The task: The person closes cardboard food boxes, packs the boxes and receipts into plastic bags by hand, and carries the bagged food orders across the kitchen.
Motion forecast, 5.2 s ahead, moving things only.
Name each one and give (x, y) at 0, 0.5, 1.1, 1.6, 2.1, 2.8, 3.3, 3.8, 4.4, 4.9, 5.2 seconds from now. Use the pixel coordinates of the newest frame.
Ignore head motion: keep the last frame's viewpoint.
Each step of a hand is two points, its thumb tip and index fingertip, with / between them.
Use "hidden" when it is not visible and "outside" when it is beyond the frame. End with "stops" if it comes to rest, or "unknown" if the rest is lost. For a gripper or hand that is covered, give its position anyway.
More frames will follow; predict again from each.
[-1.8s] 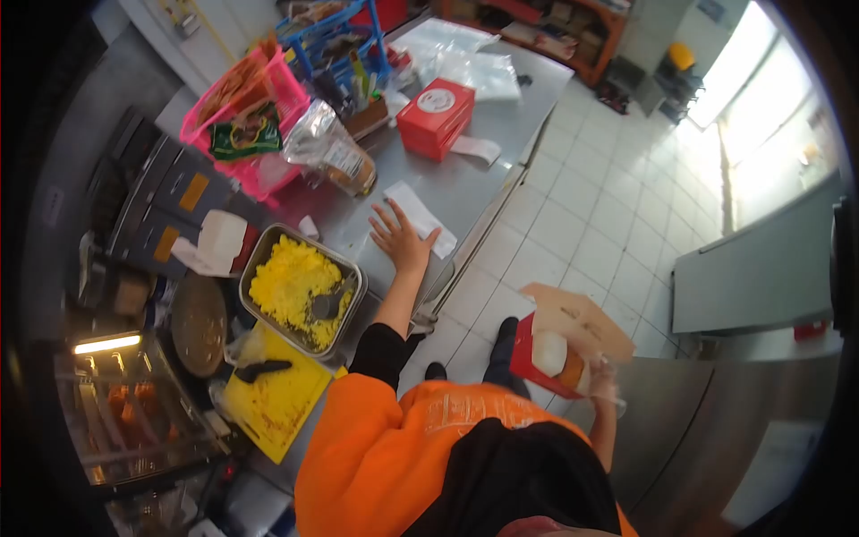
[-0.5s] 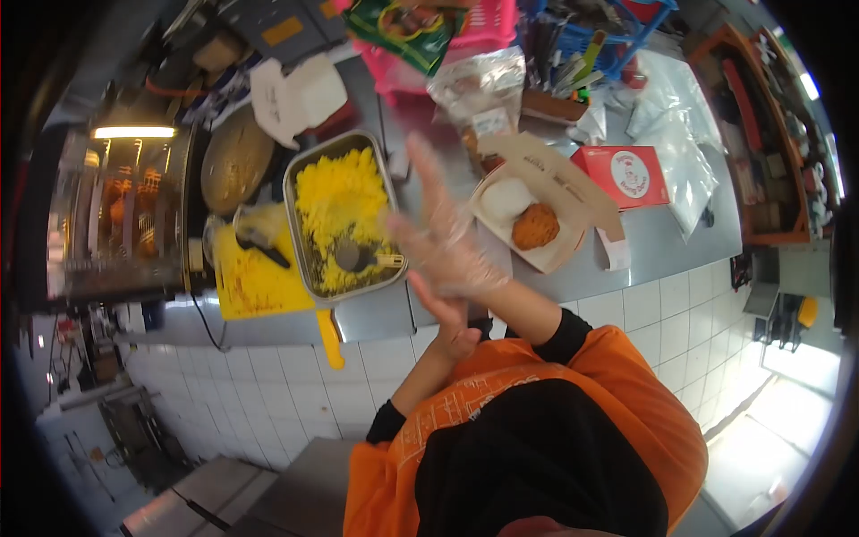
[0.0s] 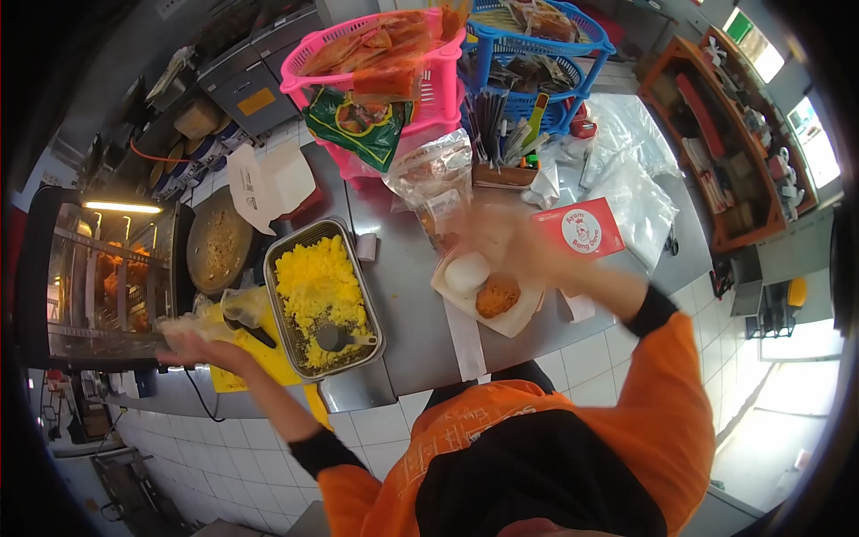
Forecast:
cream-lidded cardboard food box: (489, 283) (489, 283) (489, 283) (473, 295) (460, 295) (453, 301) (458, 305) (472, 299) (470, 300) (474, 309) (465, 320)
dark sauce packet: hidden (540, 23) (504, 269) hidden hidden hidden hidden hidden hidden hidden hidden
left hand: (189, 320)/(163, 326) (294, 367)/(280, 346) (441, 349)/(451, 335) (429, 326)/(430, 304) (436, 313)/(416, 288) (412, 310)/(399, 295) (427, 312)/(413, 300) (426, 320)/(429, 310) (455, 344)/(434, 296) (454, 351)/(473, 334) (418, 342)/(392, 304)
right hand: (470, 242)/(451, 218) (548, 26)/(548, 26) (514, 247)/(511, 237) (486, 330)/(471, 307) (481, 305)/(506, 266) (492, 292)/(498, 261) (490, 298)/(498, 262) (498, 291)/(501, 261) (487, 331)/(463, 300) (502, 338)/(472, 333) (500, 346)/(467, 331)

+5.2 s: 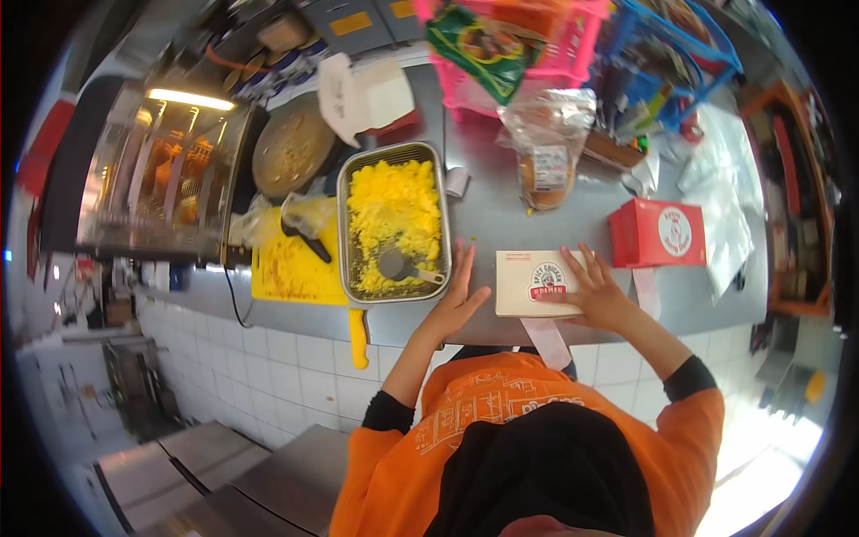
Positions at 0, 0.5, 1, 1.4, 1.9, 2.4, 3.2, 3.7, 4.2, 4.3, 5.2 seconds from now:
cream-lidded cardboard food box: (540, 283) (541, 283) (552, 243) (560, 235) (565, 228) (565, 228) (565, 228) (570, 227) (575, 223) stops
black pen: hidden hidden hidden hidden hidden (551, 262) (504, 250) hidden hidden hidden hidden
left hand: (492, 293)/(474, 246) (477, 281)/(470, 258) (520, 314)/(526, 292) (513, 305)/(519, 285) (532, 331)/(544, 305) (529, 329)/(538, 307) (530, 329)/(542, 311) (568, 287)/(595, 251) (586, 262)/(604, 228) (585, 262)/(604, 227) (574, 260)/(592, 218)
right hand: (569, 321)/(544, 296) (522, 322)/(498, 293) (519, 279)/(509, 261) (529, 276)/(523, 263) (461, 233)/(451, 225) (540, 267)/(538, 260) (512, 268)/(493, 247) (745, 185)/(728, 175) (695, 124)/(689, 125) (698, 129)/(694, 129) (587, 268)/(584, 268)

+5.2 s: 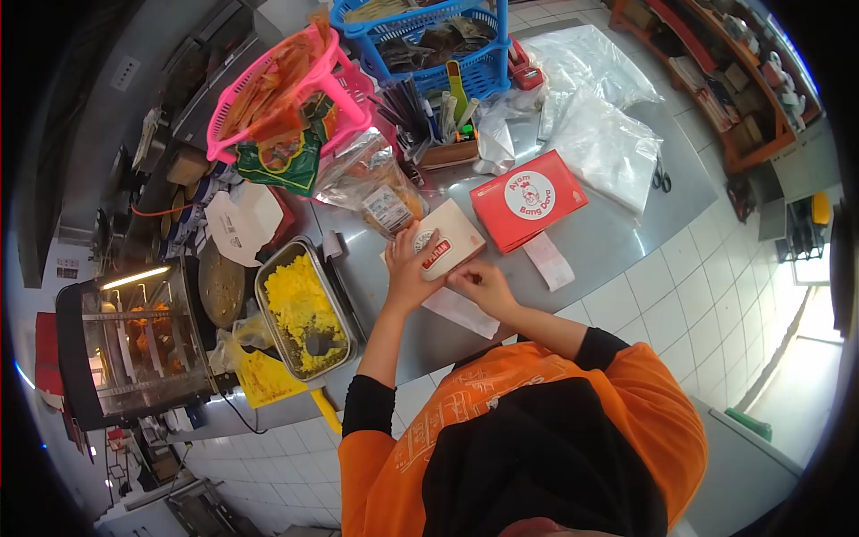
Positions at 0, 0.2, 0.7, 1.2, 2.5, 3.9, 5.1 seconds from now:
clear plastic bag: (604, 148) (604, 148) (604, 148) (606, 152) (651, 174) (549, 313) (601, 266)
left hand: (446, 276)/(439, 234) (444, 276)/(426, 226) (444, 258)/(434, 227) (425, 320)/(423, 317) (654, 259)/(637, 227) (528, 320)/(457, 310) (611, 265)/(609, 266)
right hand: (452, 281)/(455, 279) (450, 269)/(455, 273) (458, 283)/(465, 271) (620, 138)/(624, 141) (662, 281)/(640, 277) (633, 284)/(595, 273) (622, 262)/(607, 239)

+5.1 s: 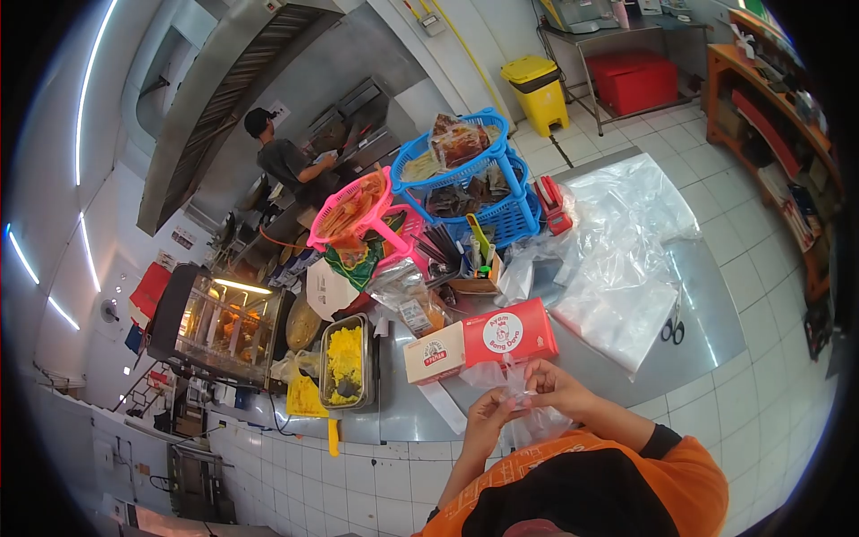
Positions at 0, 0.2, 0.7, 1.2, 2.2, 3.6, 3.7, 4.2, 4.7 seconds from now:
clear plastic bag: (517, 400) (514, 398) (519, 397) (524, 370) (478, 395) (471, 412) (470, 411) (475, 413) (476, 423)
small clear plastic packet: hidden hidden hidden (514, 275) (514, 275) (523, 261) (526, 263) stops
left hand: (515, 401)/(514, 401) (521, 413)/(519, 407) (504, 401)/(506, 400) (468, 410)/(454, 413) (416, 437)/(410, 434) (444, 448)/(409, 425) (446, 448)/(412, 422) (453, 449)/(420, 414) (451, 459)/(416, 420)
right hand: (526, 402)/(526, 380) (525, 415)/(522, 408) (527, 401)/(526, 400) (592, 324)/(600, 326) (544, 252)/(542, 231) (531, 279)/(526, 274) (534, 275)/(533, 271) (539, 270)/(541, 268) (543, 259)/(547, 256)

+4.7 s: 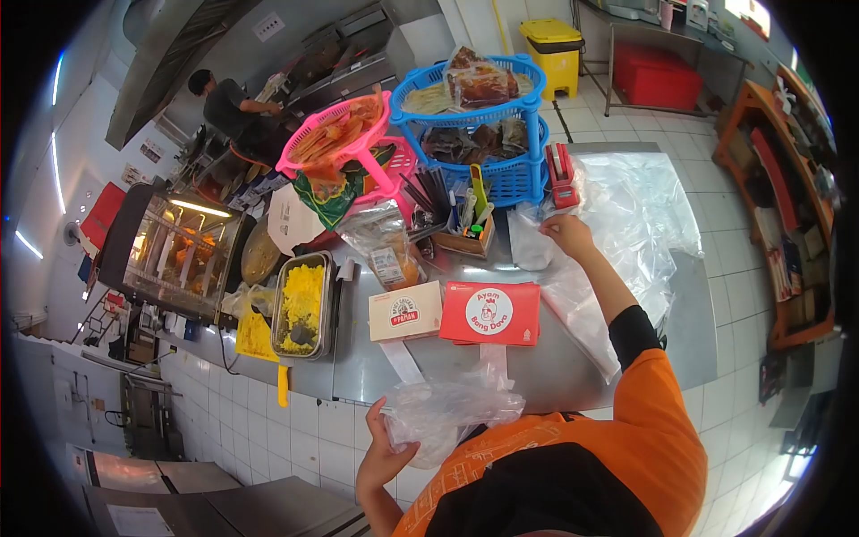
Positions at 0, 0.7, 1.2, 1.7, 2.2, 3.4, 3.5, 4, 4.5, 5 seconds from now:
red cardboard food box: (490, 311) (490, 311) (490, 311) (490, 311) (490, 311) (386, 398) (406, 401) (387, 398) (394, 396) hidden
red cardboard food box: hidden hidden hidden hidden hidden (464, 323) (464, 323) (463, 318) (445, 298) (425, 390)
clear plastic bag: (450, 409) (434, 364) (396, 392) (370, 396) (347, 393) (328, 409) (333, 414) (364, 402) stops
small clear plastic packet: (532, 239) (444, 389) (398, 390) hidden hidden hidden hidden hidden hidden hidden
left hand: (419, 445)/(384, 399) (418, 372)/(401, 347) (338, 401)/(314, 377) (340, 405)/(337, 395) (323, 406)/(323, 380) (275, 420)/(282, 405) (277, 425)/(288, 410) (311, 446)/(312, 437) (306, 432)/(318, 401) (295, 419)/(308, 382)
right hand: (544, 233)/(548, 231) (447, 402)/(452, 403) (443, 415)/(440, 408) (392, 431)/(370, 433) (383, 409)/(364, 400) (394, 421)/(350, 399) (404, 419)/(362, 401) (438, 366)/(421, 327) (426, 349)/(382, 283) (416, 422)/(387, 388)

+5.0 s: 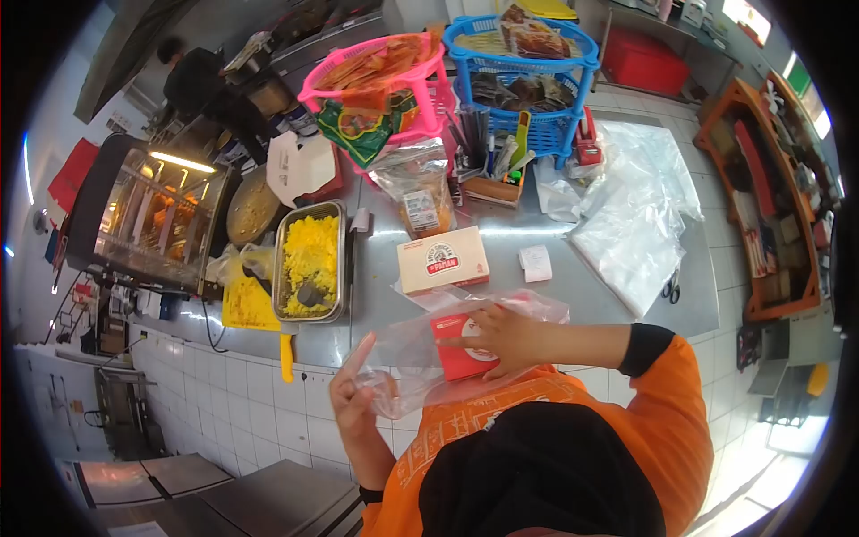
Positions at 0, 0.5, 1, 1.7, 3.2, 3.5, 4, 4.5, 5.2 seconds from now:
red cardboard food box: hidden hidden hidden hidden (447, 316) (375, 336) (406, 390) (449, 356) hidden
red cardboard food box: (478, 341) (486, 341) (480, 337) (498, 335) (422, 266) (344, 310) (370, 393) (427, 346) (443, 344)
clear plastic bag: (450, 352) (467, 340) (492, 352) (474, 339) (440, 289) (356, 315) (370, 393) (429, 343) (443, 346)
left hand: (367, 388)/(366, 340) (433, 389)/(426, 349) (492, 377)/(494, 362) (499, 358)/(505, 334) (363, 243)/(364, 235) (278, 303)/(281, 297) (314, 398)/(317, 393) (414, 350)/(409, 330) (436, 369)/(436, 349)
right hand: (487, 373)/(454, 338) (549, 354)/(536, 281) (503, 361)/(489, 341) (457, 346)/(435, 346) (514, 314)/(467, 291) (532, 237)/(512, 236) (518, 187)/(514, 180) (502, 172)/(499, 172) (558, 230)/(554, 218)

